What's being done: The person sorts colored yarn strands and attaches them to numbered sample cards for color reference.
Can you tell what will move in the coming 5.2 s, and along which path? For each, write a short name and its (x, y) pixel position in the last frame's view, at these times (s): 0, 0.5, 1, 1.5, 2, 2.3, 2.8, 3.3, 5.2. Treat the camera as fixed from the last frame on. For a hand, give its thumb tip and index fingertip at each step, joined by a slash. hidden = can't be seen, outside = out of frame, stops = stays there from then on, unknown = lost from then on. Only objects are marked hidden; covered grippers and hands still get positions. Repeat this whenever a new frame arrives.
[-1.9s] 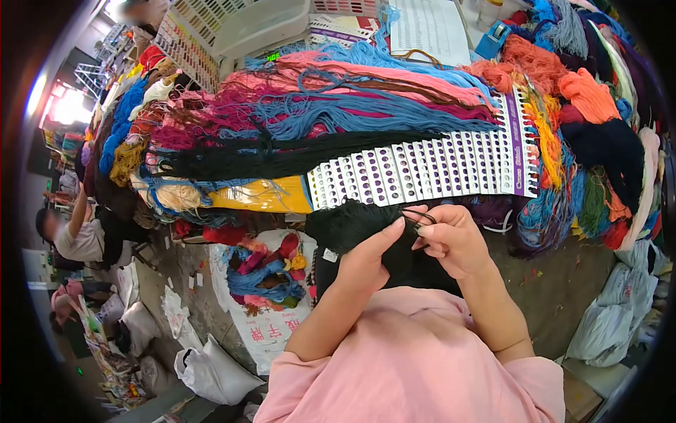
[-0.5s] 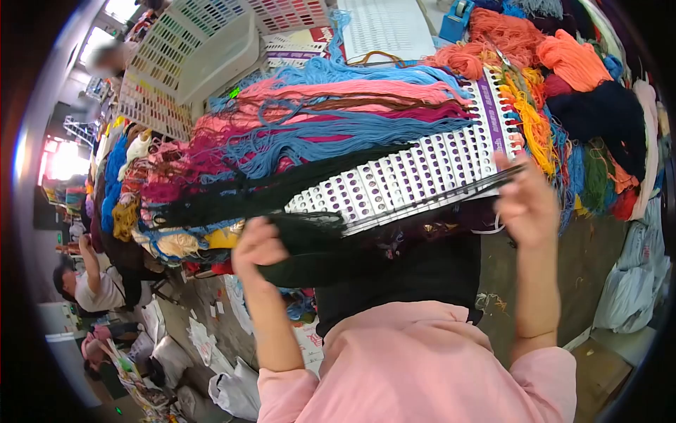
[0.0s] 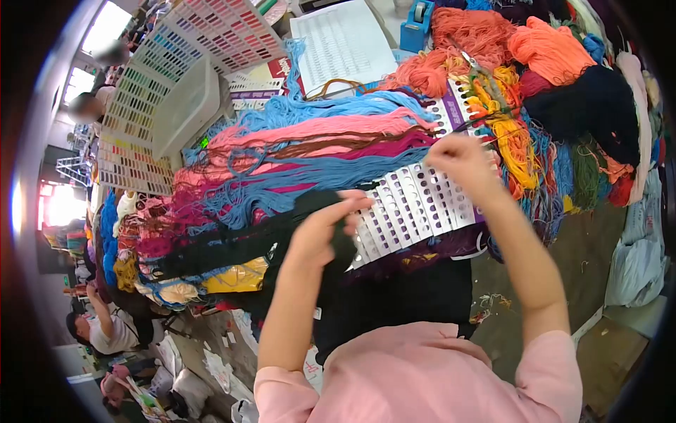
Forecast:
large bundle of black yarn: (315, 224) (333, 201) (329, 196) (233, 263) (301, 290) (284, 313) (285, 322) (286, 321) (246, 308)
small bunch of black yarn strands: (456, 133) (448, 143) (454, 143) (292, 208) hidden hidden hidden hidden hidden
small bunch of black yarn strands: hidden hidden hidden hidden hidden (337, 305) (334, 316) (336, 304) (429, 244)
left hand: (347, 202)/(357, 199) (392, 177)/(395, 194) (367, 183)/(376, 171) (175, 226)/(180, 229) (316, 272)/(351, 254) (317, 303)/(342, 287) (320, 318)/(340, 302) (309, 312)/(338, 296) (190, 287)/(192, 280)
right hand: (437, 158)/(437, 157) (404, 203)/(402, 176) (412, 181)/(406, 174) (400, 195)/(400, 167) (372, 268)/(373, 267) (355, 301)/(348, 307) (348, 316)/(338, 319) (350, 309)/(337, 307) (625, 140)/(622, 137)

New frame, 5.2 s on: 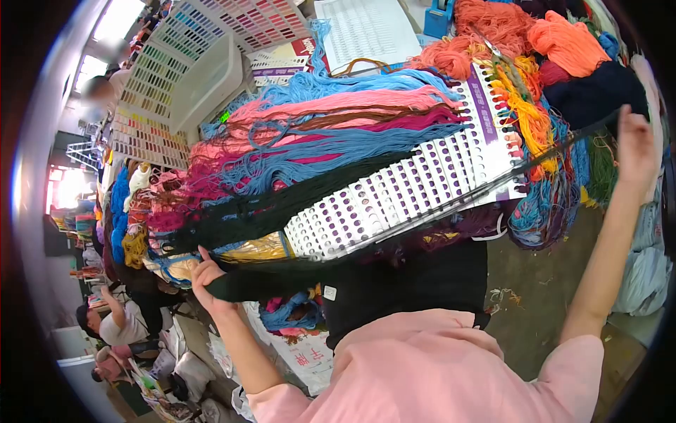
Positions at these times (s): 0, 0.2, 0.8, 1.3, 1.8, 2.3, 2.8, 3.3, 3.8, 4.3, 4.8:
large bundle of black yarn: (259, 282) (319, 242) (365, 169) (363, 156) (278, 218) (314, 258) (309, 290) (305, 295) (309, 293) (318, 291) (269, 284)
small bunch of black yarn strands: (465, 201) (479, 174) (498, 132) (500, 132) (334, 173) hidden hidden hidden hidden hidden hidden
small bunch of black yarn strands: hidden hidden hidden hidden hidden hidden (363, 282) (359, 288) (361, 284) (372, 280) (457, 220)
left hand: (202, 258)/(204, 250) (299, 187)/(318, 178) (429, 149)/(433, 160) (400, 143)/(409, 138) (220, 175)/(224, 185) (316, 238)/(356, 225) (350, 285)/(370, 265) (341, 287)/(371, 271) (343, 285)/(370, 271) (342, 281)/(377, 264) (211, 264)/(212, 264)
right hand: (637, 126)/(635, 123) (551, 99)/(545, 94) (440, 167)/(442, 147) (449, 148)/(443, 141) (433, 160)/(437, 141) (405, 222)/(408, 212) (377, 289)/(369, 294) (375, 300)/(367, 300) (377, 299)/(371, 298) (383, 294)/(378, 291) (642, 163)/(639, 161)

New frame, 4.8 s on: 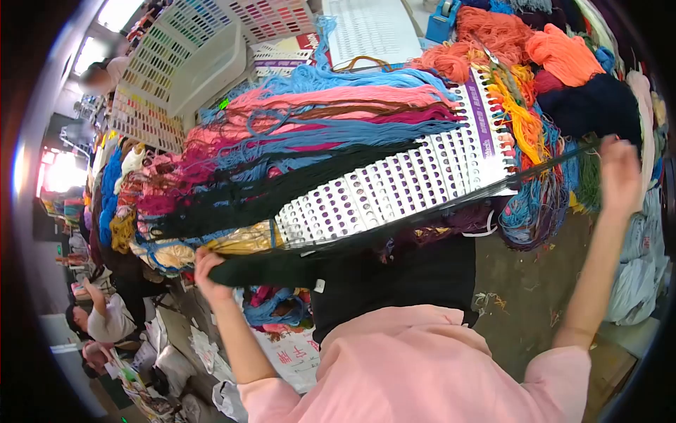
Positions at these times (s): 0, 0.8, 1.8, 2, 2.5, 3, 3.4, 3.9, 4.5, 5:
large bundle of black yarn: (259, 271) (376, 152) (261, 196) (242, 221) (322, 245) (304, 270) (303, 273) (309, 270) (320, 270) (327, 264)
small bunch of black yarn strands: (454, 203) (504, 121) (333, 155) (327, 158) hidden hidden hidden hidden hidden hidden
small bunch of black yarn strands: hidden hidden hidden hidden hidden (379, 263) (376, 266) (380, 262) (390, 248) (411, 232)
left hand: (201, 247)/(202, 247) (440, 142)/(444, 153) (203, 144)/(203, 151) (183, 164)/(200, 156) (349, 220)/(394, 213) (356, 263)/(384, 248) (357, 262)/(381, 252) (350, 255)/(382, 246) (363, 261)/(388, 241) (325, 235)/(328, 242)
right hand: (630, 165)/(627, 163) (451, 158)/(451, 137) (445, 151)/(447, 131) (443, 152)/(446, 132) (393, 237)/(386, 238) (399, 263)/(386, 269) (393, 266)/(381, 269) (396, 269)/(384, 268) (385, 260)/(374, 254) (478, 223)/(474, 220)

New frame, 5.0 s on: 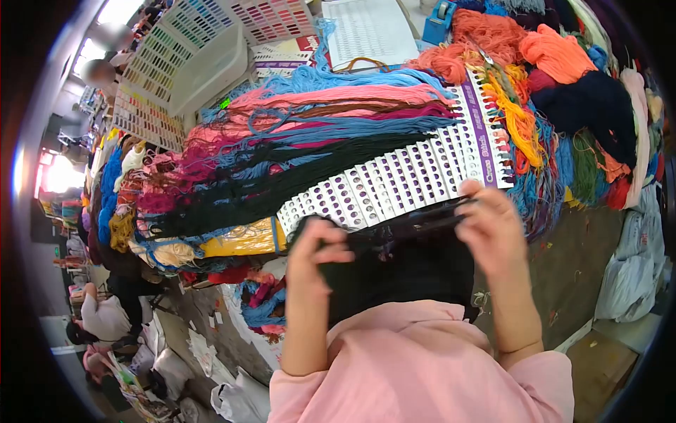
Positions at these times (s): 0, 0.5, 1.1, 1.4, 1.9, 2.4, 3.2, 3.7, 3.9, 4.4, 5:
large bundle of black yarn: (330, 254) (302, 225) (378, 148) (383, 144) (391, 135) (243, 195) (313, 255) (301, 267) (307, 267) (312, 259) (320, 254)
small bunch of black yarn strands: (412, 220) (472, 159) (509, 117) (509, 116) (511, 120) (327, 156) hidden hidden hidden hidden hidden
small bunch of black yarn strands: hidden hidden hidden hidden hidden hidden (374, 242) (368, 251) (375, 250) (374, 246) (389, 237)
left hand: (327, 225)/(331, 232) (278, 174)/(294, 167) (442, 138)/(444, 147) (446, 132)/(450, 142) (445, 130)/(452, 133) (183, 156)/(183, 149) (343, 235)/(381, 227) (324, 249)/(361, 242) (332, 252)/(369, 235) (345, 243)/(374, 231) (343, 236)/(385, 225)
right hand: (476, 209)/(471, 206) (566, 99)/(560, 97) (460, 142)/(462, 129) (460, 149)/(459, 130) (472, 131)/(466, 122) (454, 142)/(457, 126) (390, 239)/(382, 246) (380, 253)/(370, 254) (366, 259)/(359, 258) (383, 254)/(374, 256) (382, 248)/(379, 251)

